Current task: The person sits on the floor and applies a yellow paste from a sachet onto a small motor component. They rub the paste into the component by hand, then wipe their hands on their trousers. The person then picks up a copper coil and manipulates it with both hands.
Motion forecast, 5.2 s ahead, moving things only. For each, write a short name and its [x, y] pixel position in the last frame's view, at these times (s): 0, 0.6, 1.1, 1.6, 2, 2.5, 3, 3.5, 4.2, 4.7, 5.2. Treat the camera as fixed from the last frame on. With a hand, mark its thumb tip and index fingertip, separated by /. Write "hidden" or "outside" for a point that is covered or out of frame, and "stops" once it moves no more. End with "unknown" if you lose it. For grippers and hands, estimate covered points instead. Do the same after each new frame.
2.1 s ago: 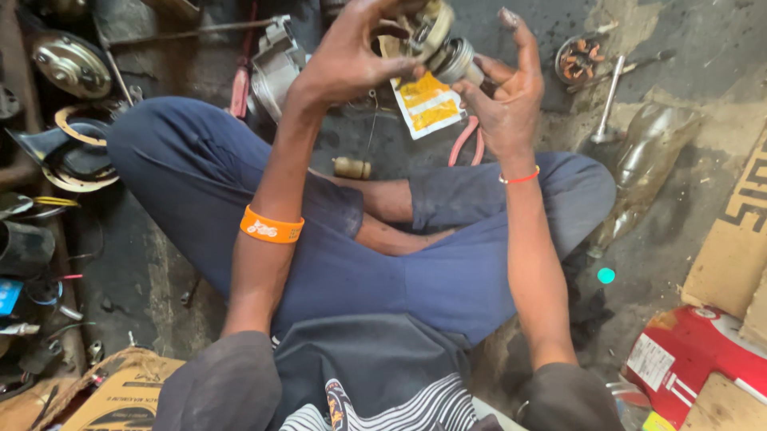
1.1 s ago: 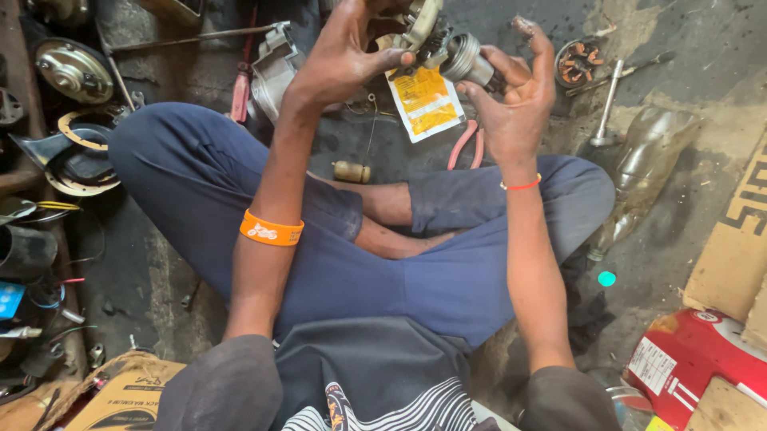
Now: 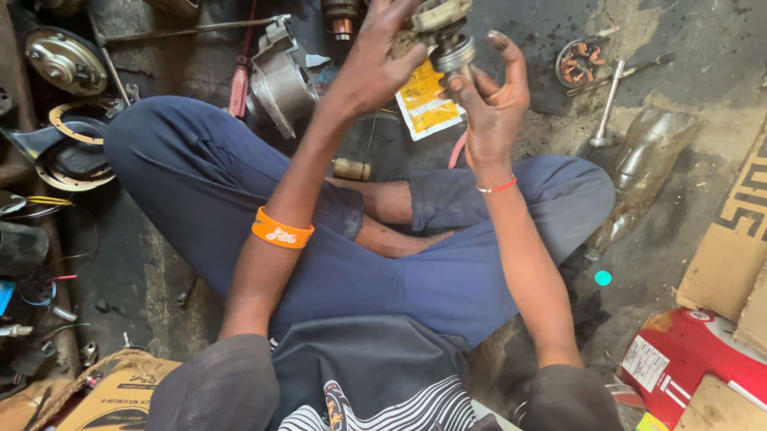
metal starter drive gear assembly with beige plastic collar: [448, 40] [434, 29] [456, 81] [457, 75] [457, 68] [444, 31] [451, 30] [455, 27] [451, 37] [451, 43] [457, 60]
left hand: [421, 47]/outside [443, 55]/[440, 27] [451, 118]/[463, 31] [448, 107]/[456, 29] [447, 100]/[448, 47] [444, 70]/[422, 14] [436, 66]/[435, 14] [429, 53]/[437, 9] [442, 50]/[433, 29] [445, 52]/[435, 29] [464, 77]/[436, 34]
right hand: [453, 78]/[492, 35] [462, 74]/[523, 29] [464, 111]/[507, 23] [462, 110]/[520, 8] [463, 102]/[539, 7] [460, 89]/[467, 45] [488, 83]/[463, 43] [540, 70]/[457, 49] [579, 58]/[508, 53] [574, 58]/[541, 32] [496, 83]/[487, 41]

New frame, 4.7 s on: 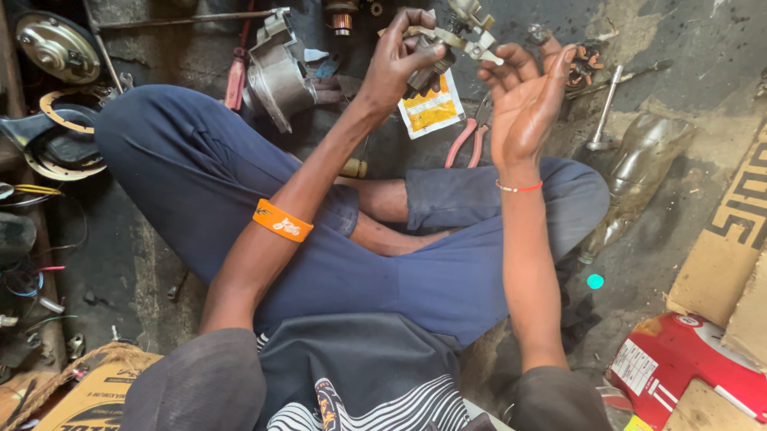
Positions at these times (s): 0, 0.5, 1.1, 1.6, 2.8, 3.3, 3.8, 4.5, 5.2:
metal starter drive gear assembly with beige plastic collar: [449, 41] [455, 57] [456, 59] [449, 59] [464, 48] [454, 47] [460, 50] [469, 60] [460, 55]
left hand: [442, 49]/[434, 26] [461, 75]/[435, 31] [453, 52]/[422, 43] [436, 37]/[449, 62] [464, 88]/[433, 33] [451, 81]/[436, 14] [451, 86]/[441, 15] [445, 76]/[459, 40] [448, 84]/[437, 30]
right hand: [572, 59]/[541, 32] [493, 83]/[486, 39] [469, 79]/[471, 47] [469, 85]/[467, 50] [544, 58]/[540, 41] [504, 81]/[498, 50] [503, 82]/[494, 46] [486, 78]/[486, 52] [479, 84]/[503, 66]

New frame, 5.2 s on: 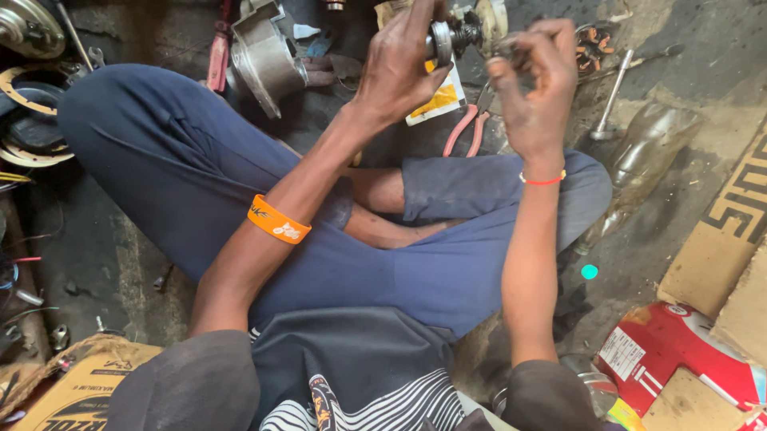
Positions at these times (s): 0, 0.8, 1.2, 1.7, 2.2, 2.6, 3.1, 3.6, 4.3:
metal starter drive gear assembly with beige plastic collar: [461, 32] [473, 44] [473, 36] [463, 26] [444, 25] [458, 33] [452, 23] [451, 15] [468, 53]
left hand: [447, 65]/[436, 4] [446, 62]/[457, 32] [446, 63]/[457, 34] [431, 50]/[445, 12] [444, 47]/outside [461, 70]/outside [456, 57]/outside [438, 53]/outside [464, 83]/[468, 5]
right hand: [481, 65]/[507, 46] [448, 83]/[483, 34] [440, 87]/[482, 26] [440, 94]/[468, 48] [485, 62]/[513, 28] [517, 50]/outside [528, 53]/[486, 38] [562, 43]/[466, 44] [479, 81]/outside

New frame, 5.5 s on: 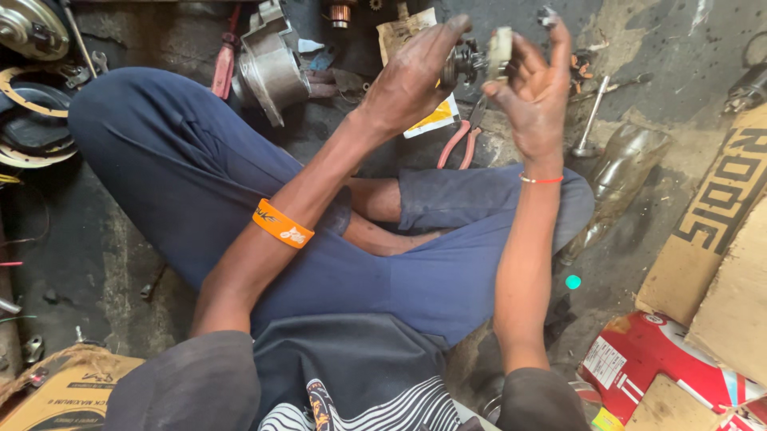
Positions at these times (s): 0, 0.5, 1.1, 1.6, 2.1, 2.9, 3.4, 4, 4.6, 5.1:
metal starter drive gear assembly with beige plastic collar: [470, 60] [467, 60] [455, 72] [444, 50] [435, 35] [441, 33] [441, 44] [440, 42] [463, 59] [462, 57]
left hand: [447, 79]/[464, 13] [460, 96]/[463, 13] [456, 100]/[443, 30] [445, 81]/[424, 29] [446, 66]/[422, 8] [435, 75]/[428, 6] [450, 74]/[433, 14] [449, 76]/[435, 10] [430, 71]/[458, 20] [427, 76]/[459, 22]
right hand: [483, 90]/[550, 20] [474, 82]/[541, 9] [466, 86]/[514, 20] [519, 56]/[532, 25] [548, 51]/[470, 49] [523, 56]/[439, 51] [549, 53]/[466, 51] [549, 61]/[461, 57] [491, 97]/[476, 50] [468, 102]/[455, 60]

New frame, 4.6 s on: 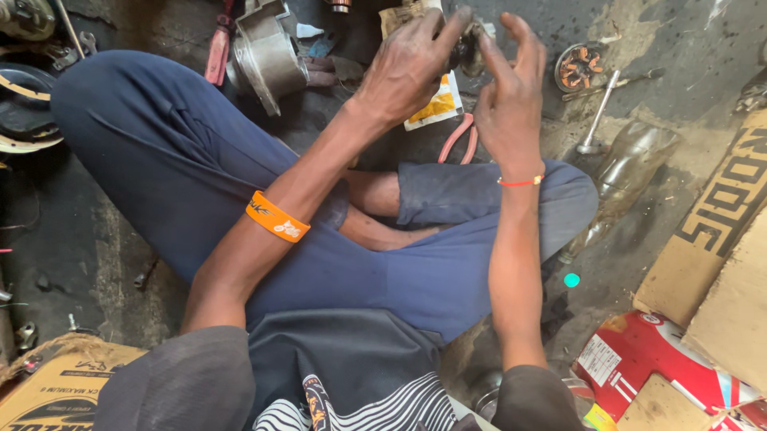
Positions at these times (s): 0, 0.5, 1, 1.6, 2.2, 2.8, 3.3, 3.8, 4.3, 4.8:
metal starter drive gear assembly with beige plastic collar: [467, 48] [466, 46] [462, 58] [467, 55] [449, 42] [448, 56] [460, 62] [458, 58] [458, 51] [457, 39]
left hand: [433, 59]/[464, 5] [430, 64]/[465, 7] [436, 64]/[468, 17] [434, 58]/[464, 11] [446, 58]/[416, 26] [433, 33]/[443, 64] [457, 78]/[450, 79] [451, 98]/[423, 66] [459, 73]/[430, 40] [458, 54]/[431, 54]
right hand: [496, 88]/[481, 38] [471, 93]/[460, 49] [503, 97]/[484, 49] [501, 99]/[483, 51] [488, 97]/[464, 54] [505, 81]/[490, 41] [497, 83]/[488, 28] [489, 69]/[522, 22] [496, 77]/[488, 29] [498, 91]/[475, 41]

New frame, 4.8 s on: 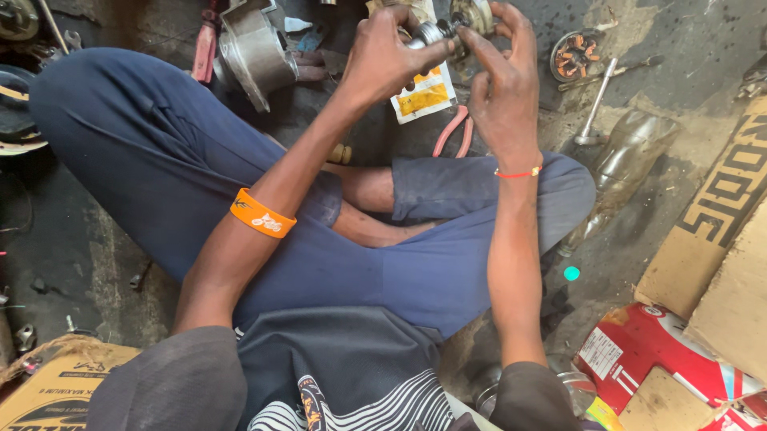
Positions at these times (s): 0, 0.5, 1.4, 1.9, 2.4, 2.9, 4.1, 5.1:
metal starter drive gear assembly with beige plastic collar: [447, 29] [448, 38] [450, 33] [451, 37] [449, 32] [438, 19] hidden [399, 26]
left hand: [448, 44]/[421, 45] [434, 22]/[423, 64] [442, 21]/[435, 67] [451, 28]/[431, 72] [457, 48]/[431, 54] [446, 31]/[415, 45] [426, 9]/[401, 17] [548, 219]/[562, 185]
right hand: [491, 81]/[465, 30] [497, 78]/[474, 39] [513, 68]/[513, 28] [508, 68]/[497, 16] [490, 72]/[459, 21] [510, 63]/[510, 17] [576, 96]/[588, 56] [523, 223]/[502, 239]

